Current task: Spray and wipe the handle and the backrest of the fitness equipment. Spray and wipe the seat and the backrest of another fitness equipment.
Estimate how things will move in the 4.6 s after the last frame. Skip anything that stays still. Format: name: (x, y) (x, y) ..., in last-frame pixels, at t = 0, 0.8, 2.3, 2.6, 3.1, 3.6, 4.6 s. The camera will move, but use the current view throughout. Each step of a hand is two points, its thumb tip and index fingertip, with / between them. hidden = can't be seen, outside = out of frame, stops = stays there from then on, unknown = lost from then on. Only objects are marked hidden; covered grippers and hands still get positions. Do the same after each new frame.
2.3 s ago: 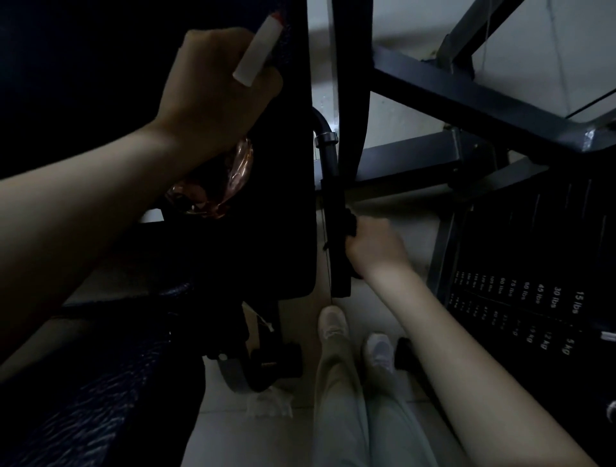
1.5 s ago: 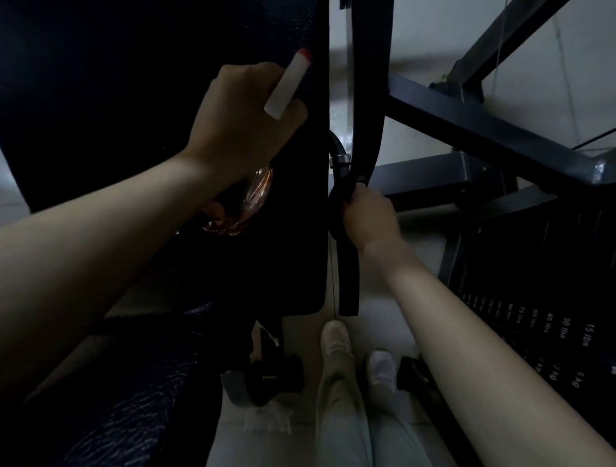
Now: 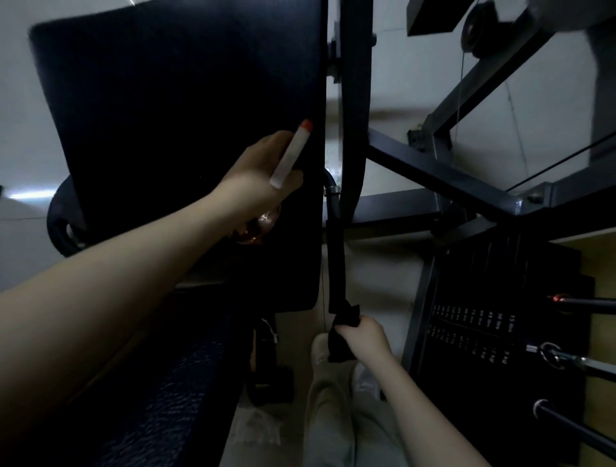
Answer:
pink spray bottle with white and red nozzle: (266, 204) (172, 227) hidden hidden hidden outside outside
black cleaning cloth: (343, 332) (361, 287) hidden hidden hidden hidden outside
left hand: (302, 170)/(302, 149) (204, 192)/(199, 113) unknown
right hand: (336, 326)/(339, 329) (352, 278)/(363, 244) unknown

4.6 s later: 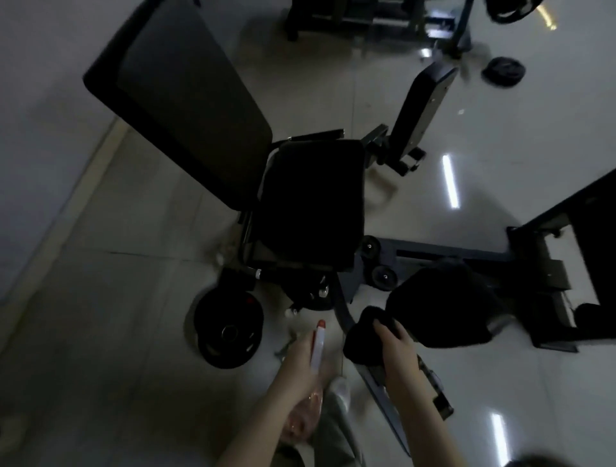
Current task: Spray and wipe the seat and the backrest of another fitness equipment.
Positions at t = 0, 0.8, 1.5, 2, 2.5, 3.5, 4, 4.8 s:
pink spray bottle with white and red nozzle: (306, 400) (309, 345) (292, 332) (276, 331) (265, 337) (270, 344) (276, 340) (277, 350)
black cleaning cloth: (369, 337) (350, 302) (332, 294) (287, 280) (275, 280) (287, 283) (306, 286) (321, 290)
left hand: (326, 347)/(330, 334) (314, 309)/(317, 295) (288, 301)/(293, 297) (268, 299)/(270, 291) (264, 306)/(260, 298) (271, 311)/(273, 307) (281, 306)/(282, 295) (284, 312)/(287, 311)
right hand: (375, 321)/(380, 313) (351, 295)/(353, 286) (329, 290)/(330, 276) (287, 293)/(283, 267) (276, 284)/(280, 274) (290, 284)/(289, 272) (302, 287)/(304, 276) (318, 296)/(323, 281)

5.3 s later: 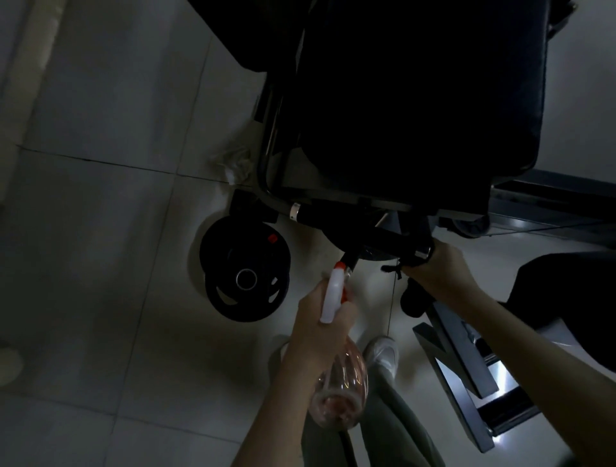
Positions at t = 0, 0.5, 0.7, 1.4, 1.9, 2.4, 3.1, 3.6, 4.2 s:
pink spray bottle with white and red nozzle: (338, 368) (345, 368) (347, 368) (324, 358) (305, 353) (292, 350) (304, 352) (309, 353) (330, 360)
black cleaning cloth: (414, 284) (403, 264) (407, 257) (345, 233) (333, 221) (309, 230) (302, 215) (361, 236) (411, 259)
left hand: (352, 302)/(359, 292) (360, 304)/(359, 277) (361, 301)/(368, 289) (334, 295)/(339, 284) (321, 288)/(318, 266) (305, 291)/(305, 273) (315, 289)/(312, 261) (321, 288)/(315, 261) (345, 297)/(349, 281)
right hand: (404, 264)/(409, 256) (399, 240)/(404, 234) (428, 221)/(416, 245) (322, 243)/(337, 203) (330, 219)/(331, 202) (309, 242)/(305, 205) (314, 226)/(310, 205) (373, 254)/(360, 222) (406, 270)/(418, 248)

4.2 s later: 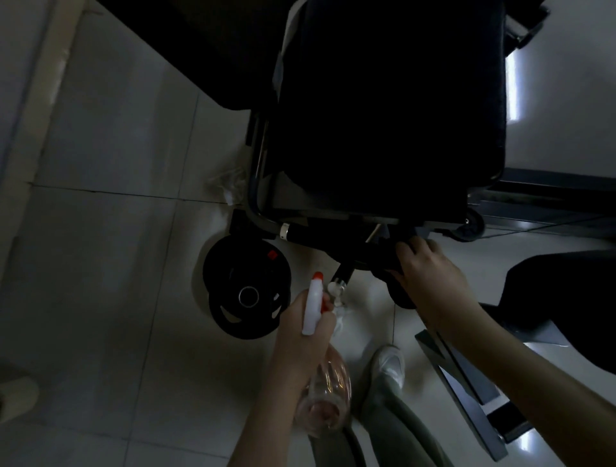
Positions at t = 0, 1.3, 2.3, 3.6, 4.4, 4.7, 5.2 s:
pink spray bottle with white and red nozzle: (322, 376) (272, 307) (296, 285) (278, 321) (253, 326) (261, 323) (268, 317)
black cleaning cloth: (399, 270) (369, 304) (368, 292) (361, 306) (330, 285) (342, 285) (352, 269)
left hand: (333, 313)/(337, 296) (315, 289)/(316, 267) (338, 268)/(346, 268) (325, 304)/(318, 301) (287, 291)/(283, 294) (295, 290)/(286, 296) (298, 283)/(291, 289)
right hand: (395, 281)/(405, 258) (379, 292)/(381, 288) (374, 280)/(373, 278) (371, 294)/(372, 289) (327, 280)/(340, 274) (356, 265)/(353, 259) (349, 257)/(345, 256)

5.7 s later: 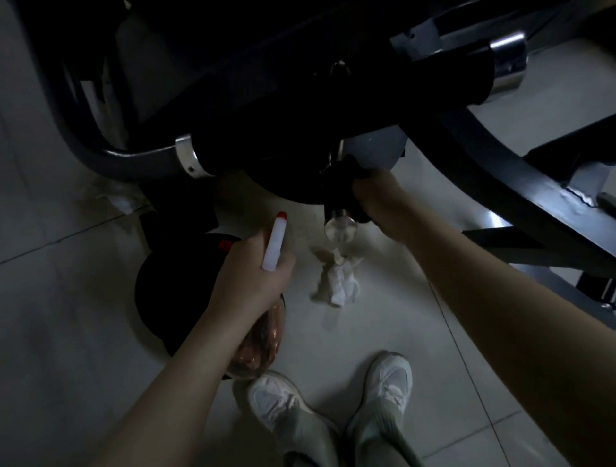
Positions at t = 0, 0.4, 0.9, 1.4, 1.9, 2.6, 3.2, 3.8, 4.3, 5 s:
pink spray bottle with white and red nozzle: (259, 320) (257, 324) (250, 330) (259, 326) (261, 330) (263, 330) (260, 333) (253, 358) (246, 371) (180, 371)
black cleaning cloth: (346, 189) (343, 181) (338, 177) (327, 180) (346, 194) (354, 205) (349, 180) (346, 186) (349, 251) hidden
left hand: (282, 245)/(273, 242) (279, 249)/(272, 254) (278, 258)/(276, 267) (282, 250)/(282, 270) (282, 248)/(285, 263) (286, 254)/(279, 257) (285, 245)/(270, 241) (280, 264)/(281, 269) (281, 248)/(276, 237) (258, 146)/(270, 150)
right hand: (356, 189)/(349, 194) (340, 179)/(331, 179) (325, 168)/(320, 172) (319, 167)/(316, 164) (339, 187)/(328, 191) (344, 190)/(335, 189) (343, 159)/(335, 167) (339, 184)/(333, 190) (347, 230)/(333, 222) unknown

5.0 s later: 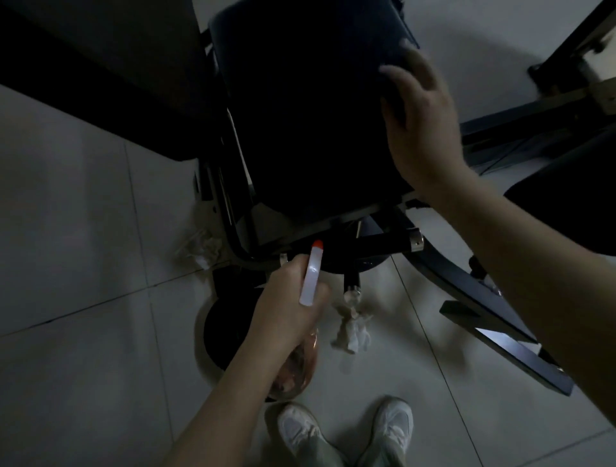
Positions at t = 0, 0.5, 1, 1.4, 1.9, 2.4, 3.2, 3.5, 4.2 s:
pink spray bottle with white and red nozzle: (295, 345) (282, 295) (293, 216) (284, 106) (273, 78) (278, 123) (289, 257) (283, 292) (220, 86)
black cleaning cloth: (395, 104) (351, 105) (351, 107) (339, 54) (337, 53) (340, 49) (342, 69) (341, 86) (349, 92)
left hand: (323, 277)/(325, 275) (297, 218)/(292, 227) (296, 117)/(298, 128) (266, 37)/(268, 29) (252, 19)/(258, 6) (254, 47)/(264, 58) (268, 164)/(272, 178) (276, 194)/(279, 205) outside
right hand: (378, 96)/(381, 69) (333, 105)/(337, 69) (332, 108)/(336, 83) (327, 51)/(328, 34) (328, 50)/(330, 34) (329, 46)/(328, 29) (333, 70)/(329, 49) (326, 91)/(328, 62) (328, 104)/(326, 66)

